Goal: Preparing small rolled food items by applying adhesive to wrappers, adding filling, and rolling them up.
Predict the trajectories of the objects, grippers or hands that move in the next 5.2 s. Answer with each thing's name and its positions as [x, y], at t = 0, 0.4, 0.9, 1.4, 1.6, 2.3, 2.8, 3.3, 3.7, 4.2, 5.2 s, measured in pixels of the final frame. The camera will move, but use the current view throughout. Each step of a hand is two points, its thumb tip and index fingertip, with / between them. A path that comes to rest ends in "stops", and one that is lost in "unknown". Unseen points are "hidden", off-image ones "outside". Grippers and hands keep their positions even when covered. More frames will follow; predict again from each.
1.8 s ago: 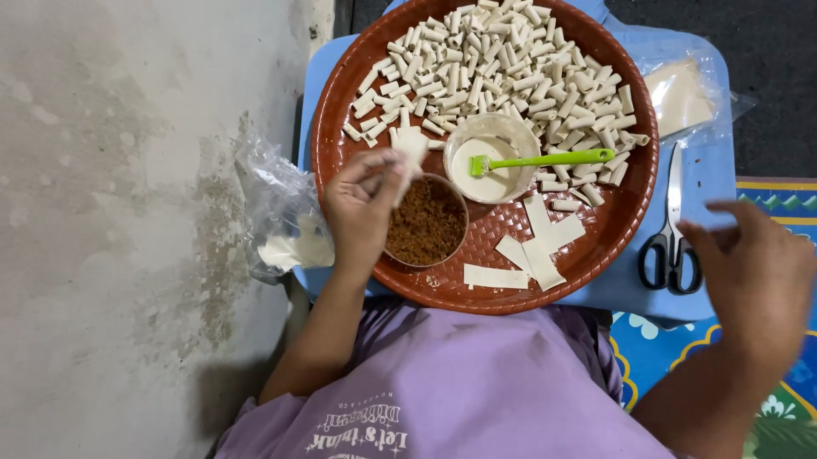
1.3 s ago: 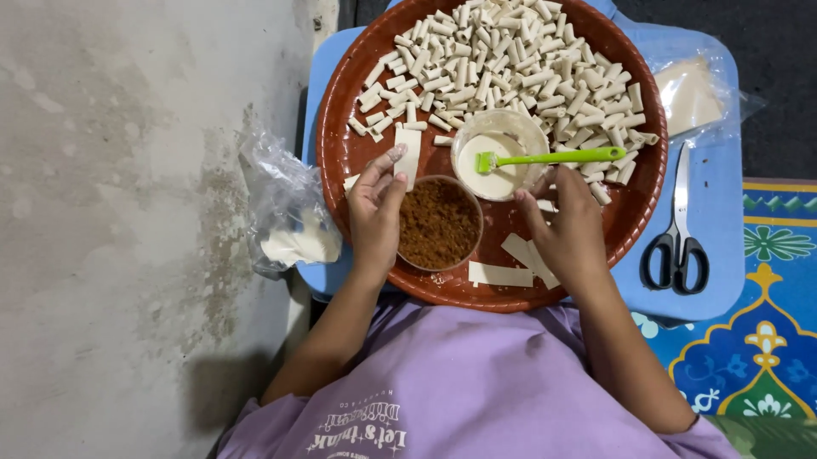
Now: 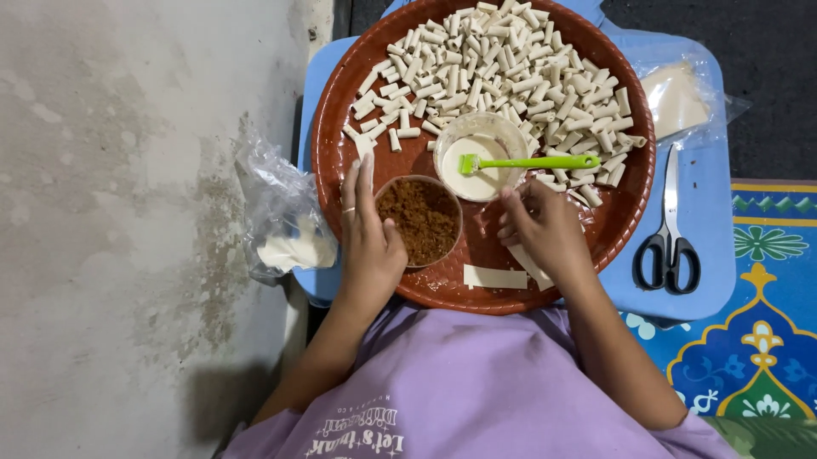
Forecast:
white wrapper strip: [364, 149] [354, 155] [400, 116] [402, 116] [415, 96] [419, 129] [433, 138] [433, 141] [435, 142] [456, 150] [465, 158]
tub of brown filling: [417, 222] [425, 224] [466, 174] [487, 174] stops
tub of white paste: [480, 158] [502, 172] [500, 250] [471, 259] stops
green silicone brush: [530, 163] [555, 164] [546, 224] [508, 232] stops
left hand: [384, 225]/[370, 155] [369, 230]/[358, 163] [412, 166]/[400, 101] [430, 144]/[399, 92] [445, 155]/[406, 98] [437, 179]/[418, 132] [434, 177]/[428, 137] [434, 179]/[429, 139] [436, 179]/[433, 138] [446, 182]/[449, 146] [452, 189]/[459, 153]
right hand: [509, 190]/[508, 208] [543, 187]/[539, 202] [552, 254]/[546, 260] [546, 255]/[549, 266] [570, 179]/[570, 174] [505, 200]/[503, 181] [514, 164]/[512, 156] [502, 190]/[505, 172] [500, 175]/[501, 168] [508, 156]/[506, 148] [475, 178]/[474, 175]

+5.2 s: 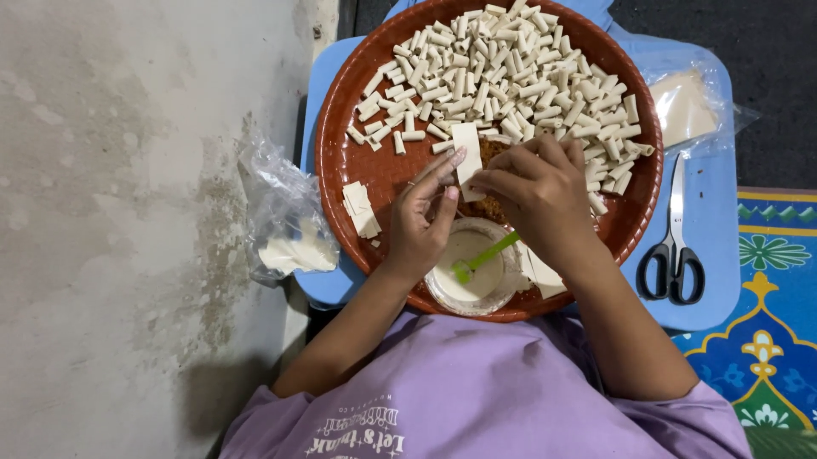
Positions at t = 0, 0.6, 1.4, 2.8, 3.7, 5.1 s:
right hand: [479, 181]/[478, 178] [482, 177]/[476, 170] [525, 146]/[523, 116] [490, 183]/[482, 176] [488, 182]/[485, 174] [533, 164]/[529, 154]

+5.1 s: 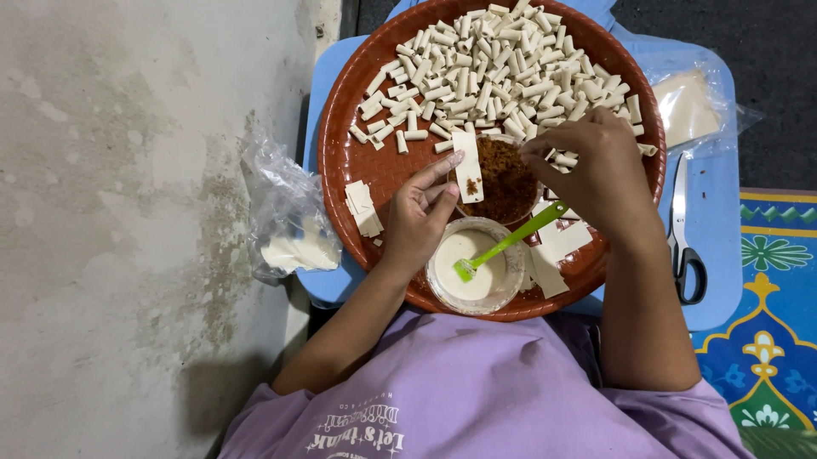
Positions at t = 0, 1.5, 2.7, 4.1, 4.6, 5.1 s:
white wrapper strip: [468, 167] [470, 166] [465, 167] [493, 128] [498, 126] [499, 125]
left hand: [457, 190]/[459, 157] [457, 195]/[460, 157] [459, 188]/[451, 153] [487, 153]/[478, 125] [489, 153]/[484, 131] [486, 160]/[486, 130]
right hand: [536, 163]/[531, 153] [480, 185]/[482, 180] [474, 202]/[478, 184] [500, 169]/[503, 147] [508, 156]/[527, 127] [506, 157]/[550, 102]

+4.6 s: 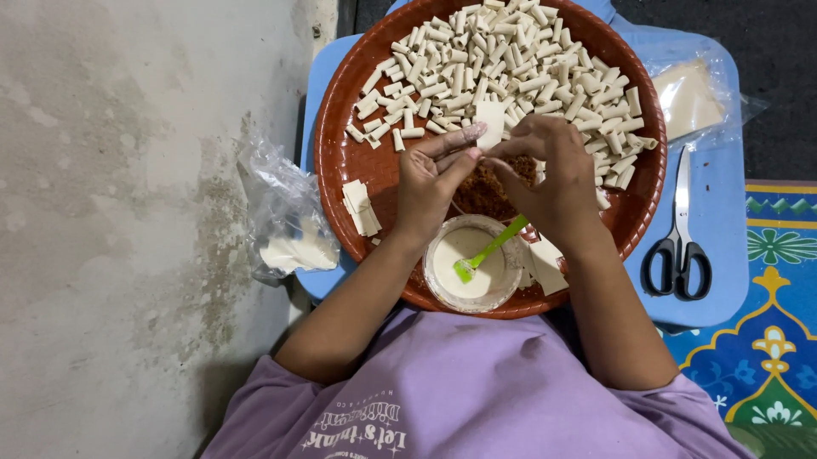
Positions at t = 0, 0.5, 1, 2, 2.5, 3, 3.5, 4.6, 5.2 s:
white wrapper strip: [489, 126] [490, 124] [486, 127] [482, 133] [489, 133] [489, 140] [503, 167] [460, 166] [463, 167]
green silicone brush: [509, 233] [509, 233] [509, 233] [509, 233] [509, 233] [509, 233] [509, 233] [518, 254] [530, 255]
left hand: [481, 152]/[475, 131] [477, 160]/[477, 130] [470, 149]/[469, 131] [469, 151]/[456, 122] [484, 157]/[444, 109] [470, 150]/[426, 112] [488, 167]/[436, 115] [450, 168]/[418, 133] [451, 171]/[423, 134]
right hand: [499, 156]/[517, 127] [498, 156]/[539, 101] [491, 154]/[502, 128] [488, 160]/[502, 121] [502, 149]/[524, 118] [488, 163]/[525, 116] [485, 177]/[510, 128] [513, 262]/[514, 260] [525, 259]/[548, 253]

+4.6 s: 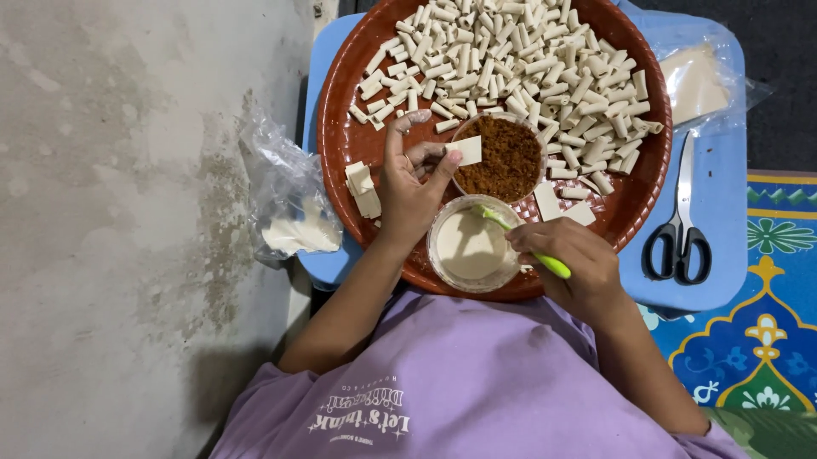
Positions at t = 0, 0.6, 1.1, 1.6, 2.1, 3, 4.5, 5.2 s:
white wrapper strip: [465, 152] [467, 153] [471, 182] [468, 216] [466, 218] [483, 205] stops
green silicone brush: [523, 238] [535, 241] [604, 260] [578, 243] [586, 241] [535, 226] stops
left hand: [454, 153]/[422, 118] [455, 157]/[427, 119] [463, 187]/[440, 133] [462, 224]/[449, 166] [455, 227]/[442, 172] [480, 215]/[448, 179] [483, 225]/[430, 168] [481, 226]/[428, 167]
right hand: [517, 249]/[517, 247] [529, 246]/[552, 242] [670, 266]/[664, 260] [640, 237]/[640, 243] [637, 230]/[640, 240] [500, 218]/[492, 222] [505, 214]/[500, 215] [496, 214]/[501, 211]

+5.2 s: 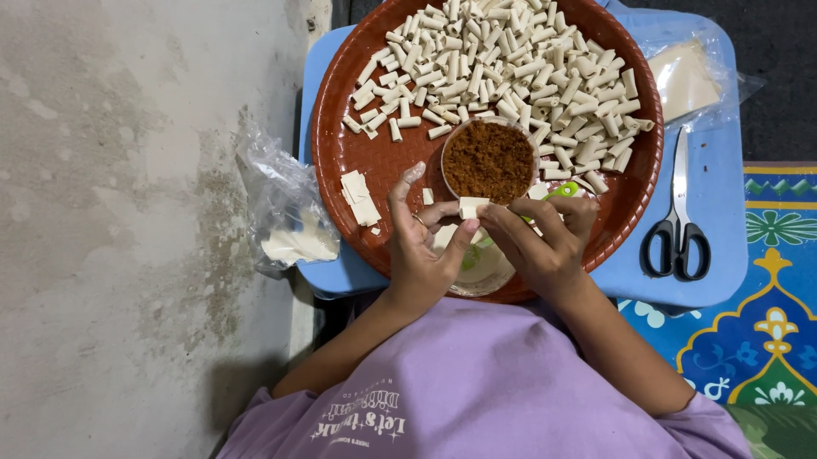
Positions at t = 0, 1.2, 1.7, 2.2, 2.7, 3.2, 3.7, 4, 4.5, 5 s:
white wrapper strip: [472, 208] [471, 217] [465, 212] [386, 131] hidden hidden hidden hidden hidden hidden
white wrapper strip: [539, 195] [539, 195] [539, 195] [539, 195] [539, 195] [535, 203] [606, 173] [483, 214] [416, 104] [443, 120]
left hand: [469, 225]/[413, 169] [467, 223]/[415, 170] [456, 215]/[409, 169] [386, 144]/[331, 116] [406, 161]/[386, 136] [404, 159]/[402, 150] [447, 190]/[446, 167] [483, 231]/[484, 219] [438, 127]/[424, 112] [451, 151]/[442, 128]
right hand: [484, 212]/[488, 209] [477, 265]/[469, 200] [499, 286]/[482, 231] [651, 184]/[654, 165] [581, 201]/[582, 172] [547, 224]/[557, 191] [633, 163]/[715, 152] [496, 224]/[524, 170] [510, 161]/[510, 145] [512, 162]/[515, 151]

